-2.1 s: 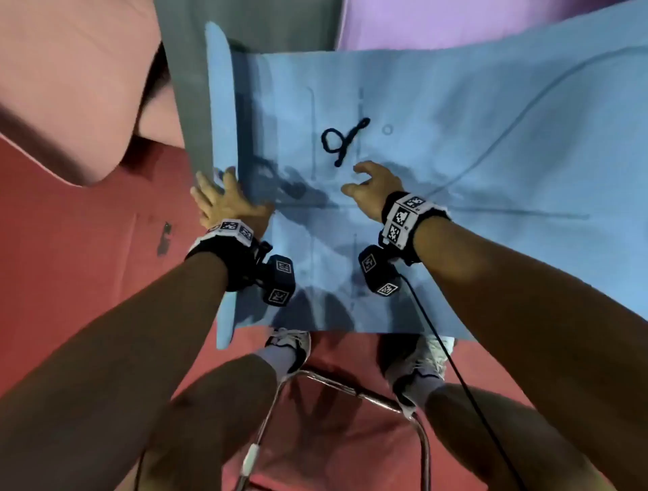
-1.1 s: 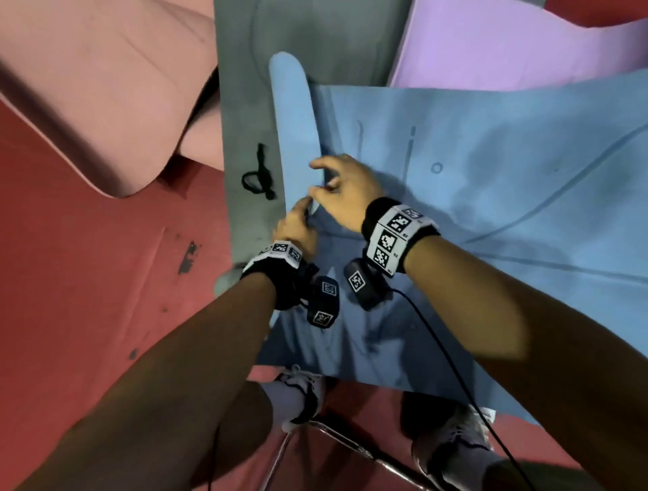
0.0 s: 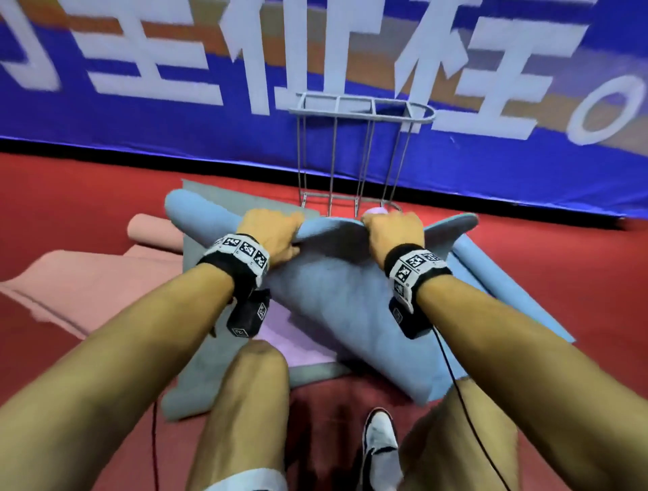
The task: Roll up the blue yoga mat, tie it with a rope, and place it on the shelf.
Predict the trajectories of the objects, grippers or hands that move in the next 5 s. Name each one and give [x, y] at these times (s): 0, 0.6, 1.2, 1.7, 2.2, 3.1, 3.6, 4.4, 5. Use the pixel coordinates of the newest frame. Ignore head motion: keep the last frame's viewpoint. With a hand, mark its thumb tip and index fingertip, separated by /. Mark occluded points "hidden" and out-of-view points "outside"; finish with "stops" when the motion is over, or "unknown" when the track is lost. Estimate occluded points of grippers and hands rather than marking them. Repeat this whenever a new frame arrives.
blue yoga mat: [349, 283] [351, 308] [400, 304] [402, 292] [415, 305] [402, 293] [384, 315] [396, 251] [363, 271]
purple yoga mat: [294, 339] [294, 339] [294, 339] [294, 339] [294, 339] [294, 339] [294, 339] [290, 156] [298, 240]
left hand: [296, 246]/[290, 223] [302, 307]/[290, 279] [341, 308]/[345, 287] [350, 311]/[333, 285] [349, 331]/[318, 331] [374, 298]/[363, 299] [368, 298]/[349, 300] [381, 265]/[373, 275] [356, 316]/[362, 316]
right hand: [377, 229]/[367, 227] [387, 284]/[398, 269] [422, 347]/[445, 317] [435, 301]/[464, 269] [386, 328]/[413, 305] [399, 307]/[415, 294] [401, 315]/[429, 309] [416, 224]/[423, 215] [366, 325]/[370, 282]

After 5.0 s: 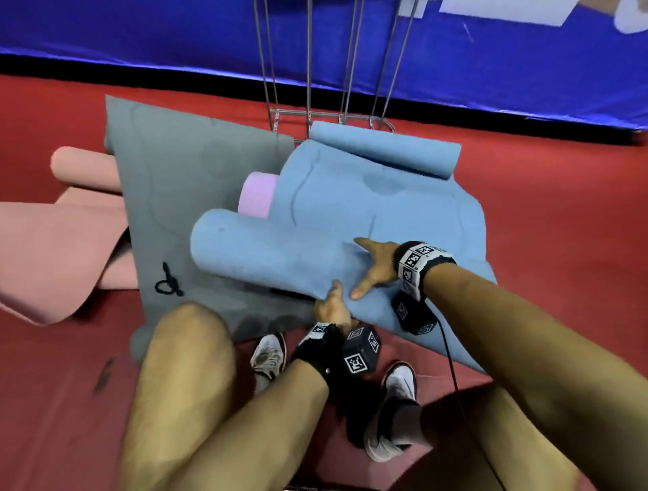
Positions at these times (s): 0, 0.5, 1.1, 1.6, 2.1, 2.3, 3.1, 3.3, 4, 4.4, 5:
blue yoga mat: [349, 228] [346, 234] [352, 244] [375, 236] [422, 235] [412, 296] [387, 235] [391, 256] [365, 321] [364, 347] [362, 391]
left hand: [341, 285]/[348, 285] [339, 273]/[353, 275] [319, 278]/[329, 291] [328, 265]/[336, 174] [392, 251]/[403, 178] [391, 355]/[397, 259] [352, 256]/[361, 170] [357, 304]/[351, 206] [343, 403]/[339, 342] [344, 428]/[336, 385] [327, 467]/[334, 446]
right hand: [353, 299]/[358, 239] [374, 271]/[400, 217] [411, 249]/[455, 244] [422, 206]/[473, 115] [530, 247]/[577, 97] [451, 330]/[434, 239] [462, 228]/[473, 193] [452, 270]/[465, 210] [350, 418]/[371, 345] [351, 431]/[365, 388] [357, 482]/[365, 468]

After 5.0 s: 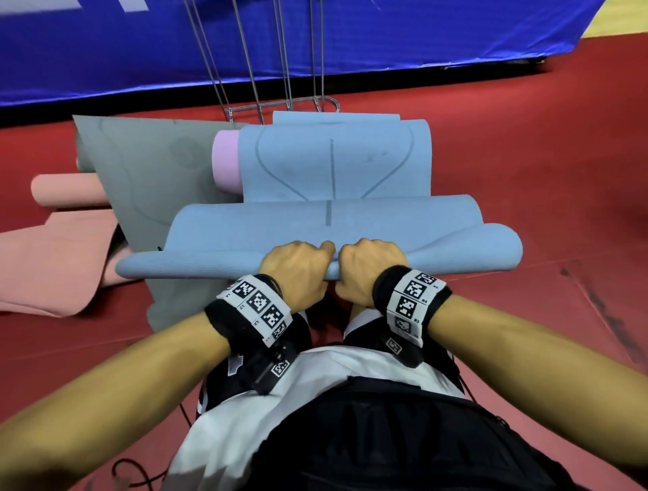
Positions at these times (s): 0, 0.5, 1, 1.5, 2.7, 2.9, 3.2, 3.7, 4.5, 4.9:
blue yoga mat: [329, 213] [329, 214] [330, 210] [329, 209] [329, 200] [329, 197] [330, 195] [330, 196] [329, 191] [328, 100]
left hand: [319, 274]/[321, 262] [317, 277]/[321, 270] [324, 284]/[327, 258] [320, 268]/[322, 260] [310, 262]/[318, 236] [314, 250]/[319, 238] [314, 253]/[316, 244] [315, 243]/[322, 229] [304, 239]/[314, 219] [310, 83]/[316, 57]
right hand: [342, 275]/[346, 269] [340, 283]/[343, 268] [335, 274]/[340, 264] [346, 274]/[342, 250] [334, 250]/[342, 244] [339, 248]/[345, 243] [343, 244]/[340, 229] [336, 243]/[340, 233] [341, 236]/[339, 222] [357, 96]/[351, 51]

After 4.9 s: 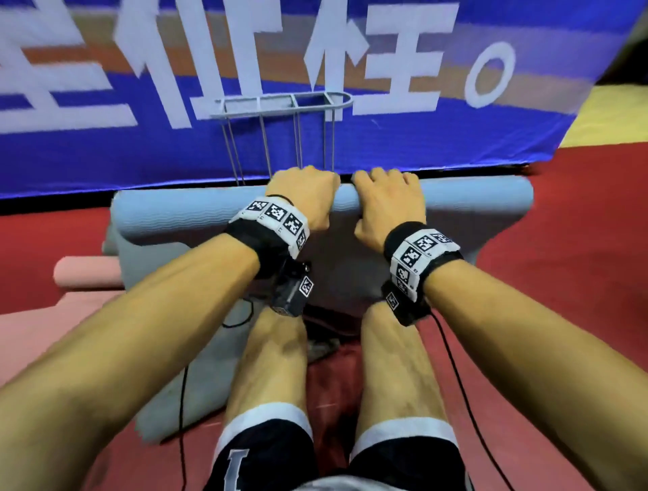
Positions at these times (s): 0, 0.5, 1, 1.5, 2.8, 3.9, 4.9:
blue yoga mat: [339, 223] [344, 306] [341, 312] [341, 311] [343, 304] [335, 300] [339, 295]
left hand: [324, 210]/[330, 190] [316, 366]/[323, 356] [319, 397]/[330, 371] [323, 390]/[336, 364] [314, 365]/[327, 335] [306, 375]/[312, 360] [315, 362]/[328, 329]
right hand: [365, 220]/[359, 186] [367, 363]/[361, 343] [364, 384]/[360, 365] [356, 389]/[363, 356] [372, 382]/[404, 355] [387, 383]/[394, 343] [380, 369]/[399, 332]

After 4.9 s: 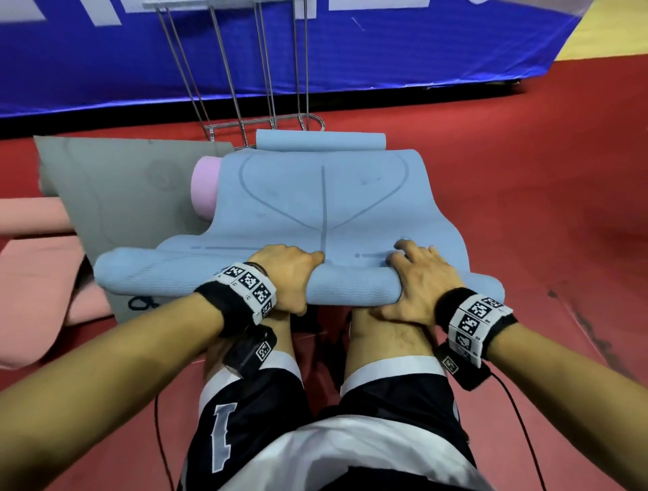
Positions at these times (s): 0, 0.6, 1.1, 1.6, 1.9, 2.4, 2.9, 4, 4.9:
blue yoga mat: [324, 235] [323, 231] [324, 211] [335, 240] [337, 244] [338, 247] [334, 239] [332, 231] [344, 249]
left hand: [301, 307]/[313, 271] [293, 292]/[303, 256] [299, 266]/[304, 229] [317, 326]/[323, 298] [312, 331]/[322, 310] [333, 323]/[326, 307] [319, 318]/[327, 276] [317, 296]/[317, 258] [326, 321]/[329, 288]
right hand: [371, 311]/[389, 271] [370, 294]/[389, 262] [351, 257]/[347, 221] [380, 324]/[369, 285] [369, 327]/[367, 296] [359, 320]/[359, 281] [354, 315]/[353, 275] [347, 294]/[347, 251] [387, 310]/[377, 277]

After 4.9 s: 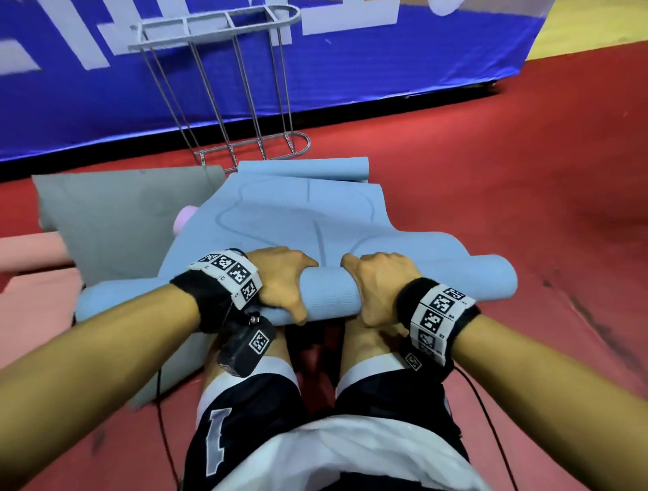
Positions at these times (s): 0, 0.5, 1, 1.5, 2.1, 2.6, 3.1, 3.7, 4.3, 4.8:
blue yoga mat: [319, 253] [314, 251] [320, 248] [314, 246] [313, 235] [311, 231] [310, 227] [307, 195] [323, 248] [326, 245]
left hand: [305, 323]/[307, 292] [301, 322]/[308, 296] [303, 316]/[308, 291] [301, 321]/[311, 274] [307, 304]/[307, 253] [293, 289]/[305, 255] [303, 284]/[302, 243] [273, 216]/[283, 178] [307, 320]/[319, 276] [299, 308]/[313, 277]
right hand: [366, 308]/[354, 277] [357, 309]/[348, 280] [352, 311]/[351, 279] [346, 313]/[344, 276] [347, 291]/[345, 261] [334, 299]/[334, 247] [342, 275]/[339, 245] [346, 228]/[340, 169] [369, 310]/[360, 265] [357, 308]/[358, 268]

